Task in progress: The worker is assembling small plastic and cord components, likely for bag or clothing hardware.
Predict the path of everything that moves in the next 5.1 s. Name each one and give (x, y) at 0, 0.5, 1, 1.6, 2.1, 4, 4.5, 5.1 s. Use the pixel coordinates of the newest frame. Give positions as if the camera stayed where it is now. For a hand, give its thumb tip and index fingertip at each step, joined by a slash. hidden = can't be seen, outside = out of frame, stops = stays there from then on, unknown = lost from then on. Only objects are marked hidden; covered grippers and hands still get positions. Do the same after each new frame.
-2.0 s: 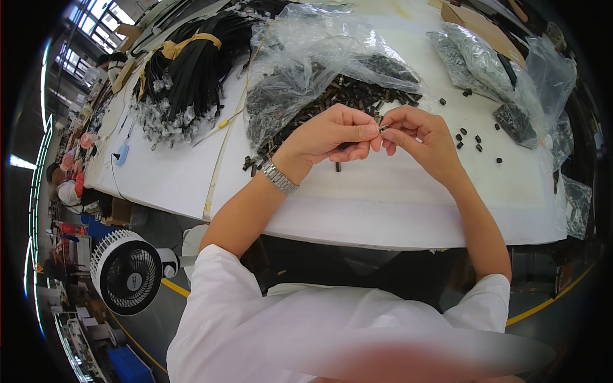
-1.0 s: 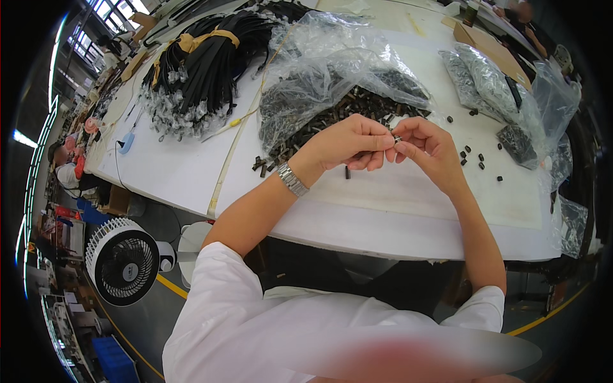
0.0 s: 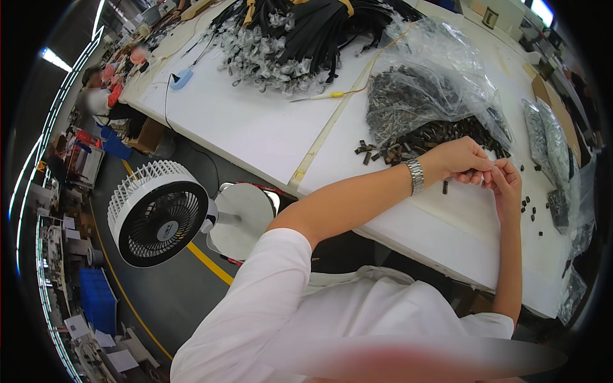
thread snips with yellow handle: hidden hidden hidden (473, 128) (476, 141) (476, 152) stops
small black plastic cord clasp: hidden hidden hidden hidden (475, 153) hidden hidden (483, 165)
left hand: (492, 165)/(487, 178) (494, 160)/(487, 175) (470, 122)/(465, 132) (480, 137)/(478, 136) (485, 146)/(480, 147) (485, 158)/(465, 159) (493, 164)/(486, 162) (481, 166)/(477, 163)
right hand: (495, 165)/(492, 167) (498, 161)/(492, 163) (530, 190)/(529, 193) (493, 171)/(498, 159) (473, 158)/(477, 154) (482, 168)/(481, 166) (497, 162)/(488, 167) (489, 164)/(483, 172)

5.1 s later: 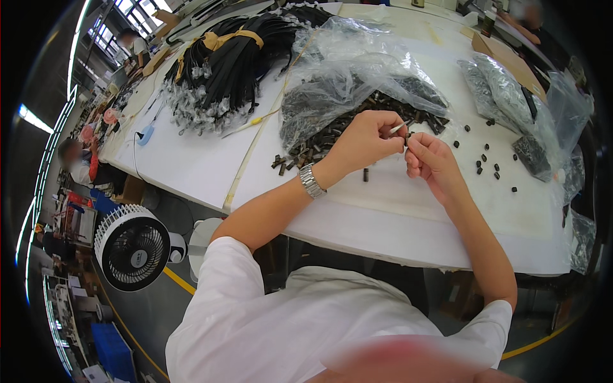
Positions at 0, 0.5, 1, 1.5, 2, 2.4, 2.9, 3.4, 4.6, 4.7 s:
thread snips with yellow handle: (397, 128) (402, 141) (410, 148) (409, 152) (402, 141) (401, 133) (396, 138) (407, 141) (395, 140) (395, 140)
small black plastic cord clasp: (407, 140) (410, 140) (412, 142) (414, 144) (415, 145) (419, 152) (418, 151) hidden (417, 139) (418, 139)
left hand: (404, 142)/(401, 140) (407, 142)/(402, 137) (404, 148)/(402, 144) (405, 149)/(406, 145) (409, 145)/(408, 140) (412, 156)/(408, 154) (409, 160)/(406, 155) (403, 159)/(397, 152) (412, 144)/(406, 138) (412, 145)/(407, 139)
right hand: (414, 136)/(411, 147) (417, 134)/(410, 141) (420, 136)/(413, 142) (422, 138)/(414, 143) (423, 143)/(418, 143) (421, 151)/(423, 153) (420, 149)/(422, 151) (409, 156)/(411, 158) (425, 139)/(418, 136) (425, 139)/(418, 137)

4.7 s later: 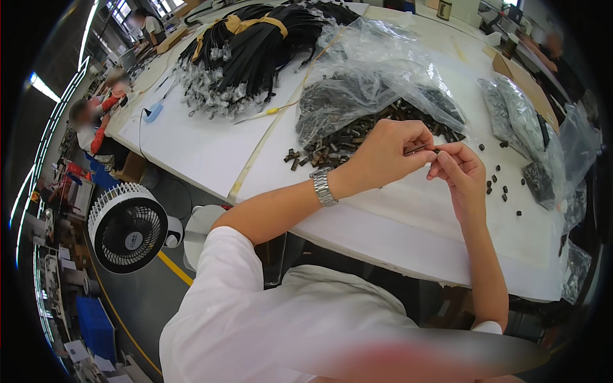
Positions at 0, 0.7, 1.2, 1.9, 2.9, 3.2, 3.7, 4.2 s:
thread snips with yellow handle: (415, 149) (408, 147) (406, 145) (397, 130) (422, 154) (423, 154) hidden hidden
small black plastic cord clasp: (437, 151) (430, 161) (428, 155) (426, 148) (433, 152) (431, 153) (431, 149) (422, 163)
left hand: (430, 156)/(426, 149) (430, 161)/(425, 159) (425, 153)/(423, 151) (417, 140)/(414, 138) (420, 163)/(425, 162) (424, 162)/(425, 170) (421, 158)/(420, 159) (406, 161)/(407, 161)
right hand: (443, 152)/(436, 149) (436, 160)/(431, 156) (434, 155)/(426, 157) (433, 153)/(428, 151) (433, 158)/(438, 157) (431, 159)/(437, 158) (431, 155)/(434, 144) (427, 163)/(424, 155)

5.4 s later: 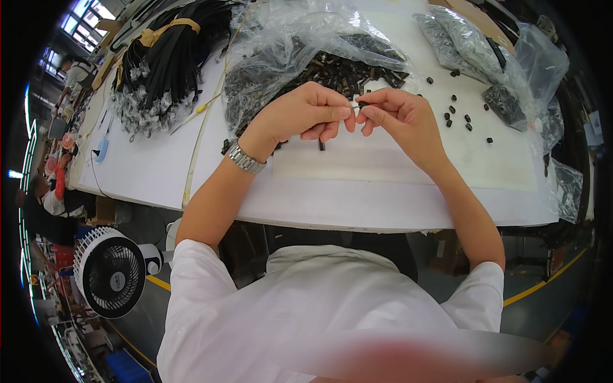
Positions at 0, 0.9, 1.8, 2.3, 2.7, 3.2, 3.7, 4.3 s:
small black plastic cord clasp: (362, 105) (364, 118) (364, 107) (371, 104) (376, 108) (370, 108) (367, 113) (362, 106)
left hand: (352, 112)/(350, 130) (349, 124)/(343, 132) (358, 111)/(353, 128) (362, 107)/(358, 129) (366, 117)/(358, 131) (365, 113)/(358, 136) (363, 111)/(354, 136) (356, 107)/(352, 134)
right hand: (370, 109)/(362, 103) (371, 115)/(361, 116) (369, 109)/(366, 106) (373, 111)/(367, 100) (375, 114)/(369, 107) (372, 114)/(369, 105) (370, 117)/(369, 110) (367, 118)/(362, 103)

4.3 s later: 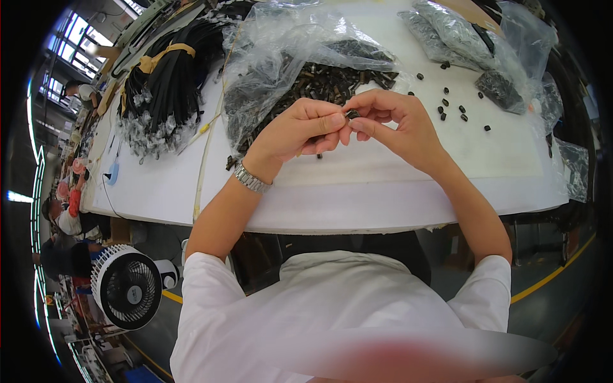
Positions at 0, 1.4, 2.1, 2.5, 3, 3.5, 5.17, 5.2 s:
thread snips with yellow handle: (317, 139) (303, 112) (313, 80) (313, 78) (328, 85) (328, 93) (337, 107) (333, 107)
small black plastic cord clasp: (351, 114) hidden (470, 109) stops
small black plastic cord clasp: hidden hidden hidden (327, 111) (340, 92) (344, 94) (350, 115) (346, 115)
left hand: (344, 116)/(344, 142) (321, 79)/(331, 92) (318, 84)/(323, 79) (319, 83)/(322, 81) (337, 88)/(336, 92) (339, 96)/(338, 107) (344, 116)/(344, 120) (343, 116)/(342, 120)
right hand: (356, 124)/(350, 111) (424, 117)/(426, 100) (322, 128)/(326, 118) (328, 114)/(334, 112) (342, 89)/(344, 96) (352, 87)/(349, 93) (354, 104)/(352, 108) (354, 104)/(352, 108)

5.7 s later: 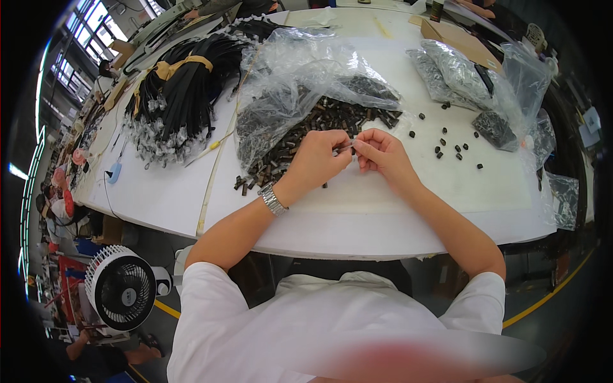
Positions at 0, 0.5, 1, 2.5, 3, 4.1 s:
thread snips with yellow handle: (344, 147) (342, 145) (343, 141) (361, 140) (350, 134) (327, 158)
small black plastic cord clasp: (353, 149) (352, 147) (351, 143) (374, 138) (371, 144) (359, 155)
left hand: (347, 148)/(341, 152) (346, 150)/(342, 151) (343, 142)/(339, 142) (359, 143)/(355, 143) (363, 145)/(361, 143) (356, 151)/(353, 151)
right hand: (356, 142)/(356, 144) (355, 142)/(358, 145) (357, 141)/(355, 144) (378, 135)/(372, 134) (379, 137)/(374, 138) (365, 152)/(368, 153)

